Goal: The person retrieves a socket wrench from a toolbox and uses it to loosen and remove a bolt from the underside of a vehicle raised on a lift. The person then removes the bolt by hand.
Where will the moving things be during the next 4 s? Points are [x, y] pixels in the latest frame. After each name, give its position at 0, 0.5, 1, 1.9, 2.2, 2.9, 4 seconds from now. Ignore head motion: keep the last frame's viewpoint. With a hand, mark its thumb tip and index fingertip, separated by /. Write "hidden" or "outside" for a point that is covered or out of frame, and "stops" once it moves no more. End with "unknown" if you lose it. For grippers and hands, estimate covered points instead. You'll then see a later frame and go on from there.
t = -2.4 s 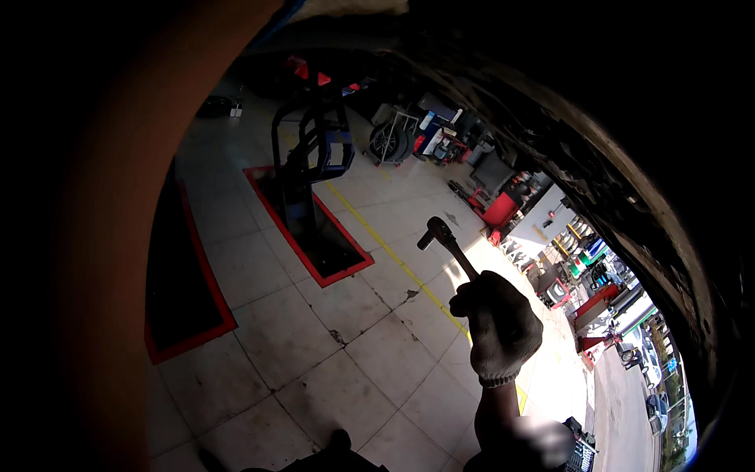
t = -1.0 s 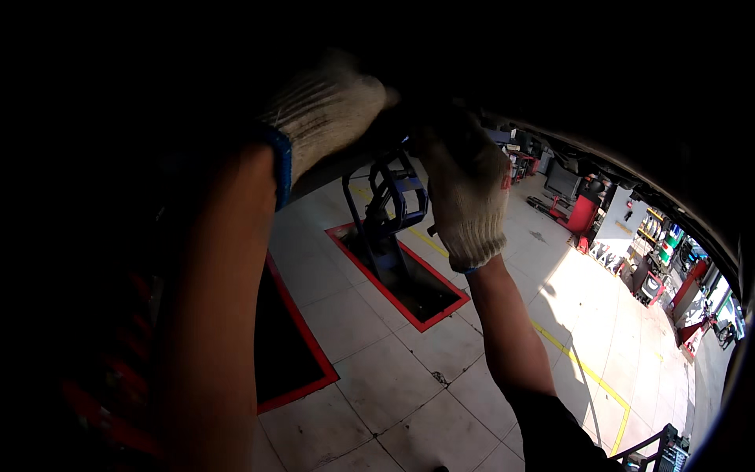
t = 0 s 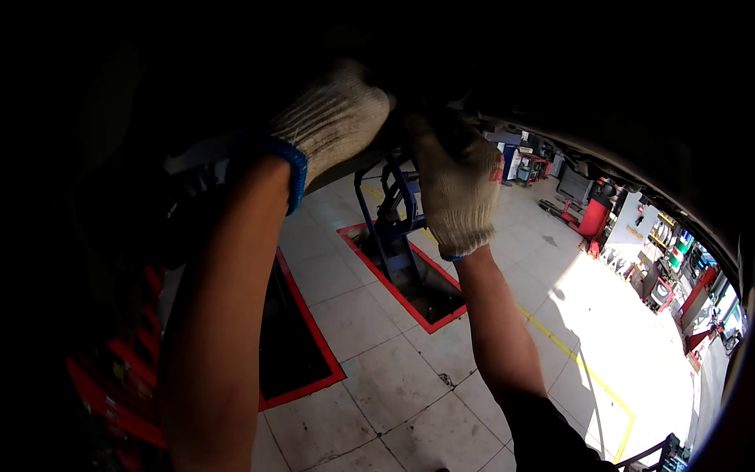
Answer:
left hand: [408, 102]/[357, 96] [432, 108]/[397, 109] [377, 67]/[322, 82] [387, 74]/[338, 93] [377, 89]/[345, 95] [385, 89]/[324, 92] [389, 84]/[350, 93]
right hand: [412, 117]/[417, 119] [434, 130]/[440, 131] [398, 119]/[399, 104] [422, 137]/[418, 95] [415, 126]/[403, 140] [415, 123]/[402, 137] [431, 141]/[421, 141]

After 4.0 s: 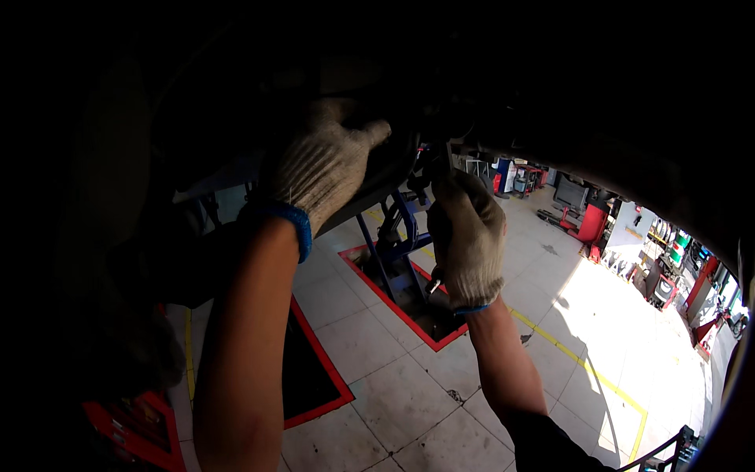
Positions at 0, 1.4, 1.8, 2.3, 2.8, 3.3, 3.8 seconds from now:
chrome ratchet socket wrench: [439, 271] [472, 328] [487, 354] [486, 371] [488, 376] stops
left hand: [399, 126]/[361, 131] [392, 121]/[374, 134] [393, 127]/[382, 135] [399, 134]/[379, 138] [383, 137]/[359, 135] [384, 134]/[353, 139] [405, 108]/[375, 118]
right hand: [441, 180]/[431, 178] [467, 273]/[461, 263] [481, 305]/[476, 299] [479, 322]/[475, 317] [483, 332]/[478, 327] [490, 334]/[487, 329] [483, 330]/[478, 325]

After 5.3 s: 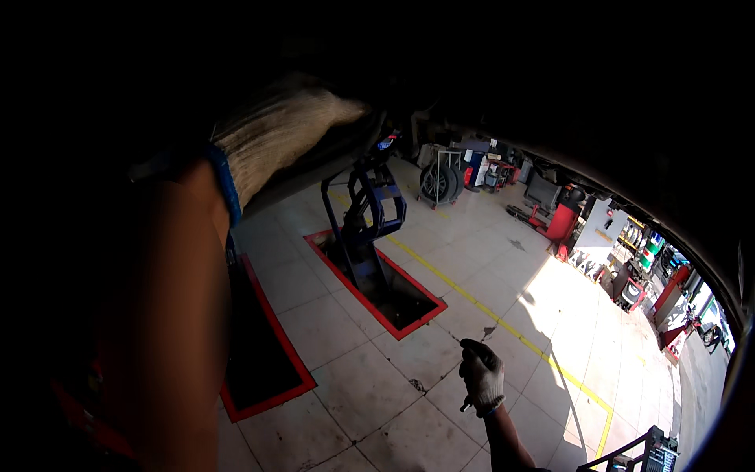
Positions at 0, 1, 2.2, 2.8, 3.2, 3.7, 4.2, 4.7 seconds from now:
chrome ratchet socket wrench: [468, 399] [466, 400] [464, 398] [468, 401] [466, 385] [460, 289] [467, 130] [463, 120]
left hand: [368, 105]/[343, 132] [366, 112]/[329, 124] [373, 109]/[336, 108] [430, 146]/[380, 121] [375, 110]/[361, 94] [380, 201]/[339, 140] [464, 196]/[474, 155] [464, 171]/[448, 160]
right hand: [468, 352]/[463, 345] [468, 352]/[463, 344] [474, 345]/[461, 341] [476, 347]/[463, 344] [480, 347]/[462, 350] [518, 344]/[500, 301] [396, 257]/[427, 204] [372, 250]/[392, 208]

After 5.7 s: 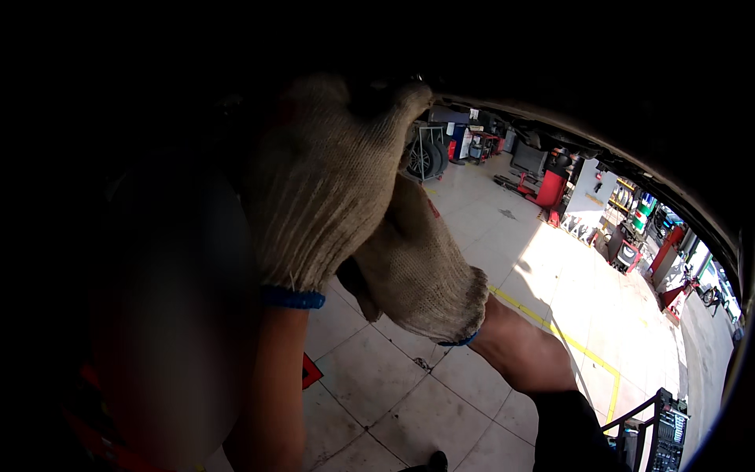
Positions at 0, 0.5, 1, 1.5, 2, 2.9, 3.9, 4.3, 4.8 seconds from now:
chrome ratchet socket wrench: [418, 85] [382, 134] [384, 125] [391, 131] [353, 114] [354, 112] [385, 115] [386, 117] [389, 108]
left hand: [420, 116]/[384, 123] [305, 68]/[289, 40] [333, 28]/[314, 16] outside [420, 10]/[410, 40] [385, 28]/[333, 31] [320, 58]/[325, 41] [359, 60]/[337, 39] [362, 27]/[369, 31]
right hand: [340, 245]/[345, 210] [330, 225]/[335, 204] [314, 240]/[313, 177] [352, 235]/[331, 190] [280, 261]/[260, 209] [299, 186]/[309, 143] [353, 223]/[357, 178] [414, 209]/[401, 168] [364, 214]/[345, 164]

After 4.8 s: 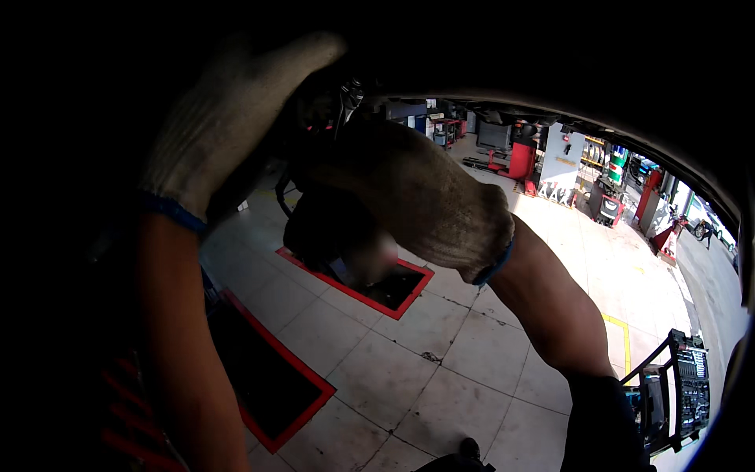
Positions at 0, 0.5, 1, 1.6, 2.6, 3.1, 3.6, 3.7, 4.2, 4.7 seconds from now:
chrome ratchet socket wrench: [344, 116] [375, 111] [365, 115] [317, 120] [364, 116] [340, 115] [315, 115] [316, 127] [308, 110] [351, 111]
left hand: [305, 50]/[315, 50] [373, 50]/[330, 64] [345, 57]/[304, 65] [362, 97]/[327, 68] [348, 71]/[312, 57] unknown
right hand: [340, 216]/[315, 174] [384, 197]/[366, 151] [369, 187]/[349, 146] [301, 226]/[288, 195] [352, 178]/[359, 166] unknown

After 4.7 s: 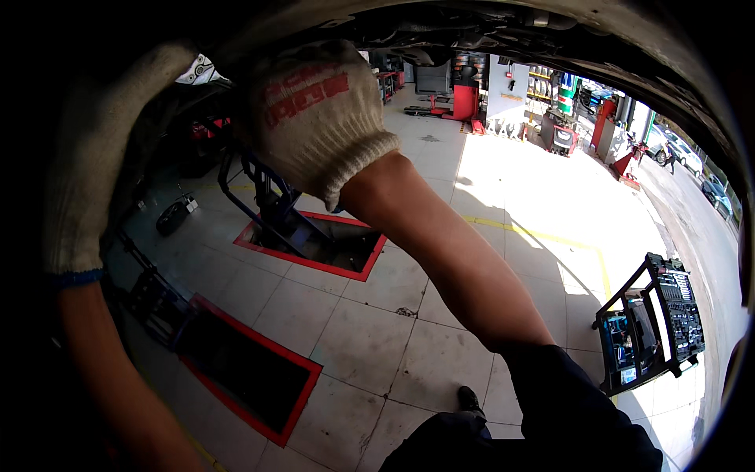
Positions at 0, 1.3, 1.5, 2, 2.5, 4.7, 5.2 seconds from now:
chrome ratchet socket wrench: [219, 79] [168, 110] [202, 78] [184, 92] [184, 107] [192, 76] [199, 90]
left hand: [182, 51]/[169, 52] [229, 9]/[219, 17] [245, 5]/[216, 14] [235, 16]/[208, 24] [198, 23]/[174, 30] unknown
right hand: [228, 149]/[236, 123] [205, 174]/[202, 147] [221, 151]/[225, 131] [201, 186]/[200, 163] [189, 213]/[164, 176] [206, 162]/[214, 131] [214, 173]/[216, 131]

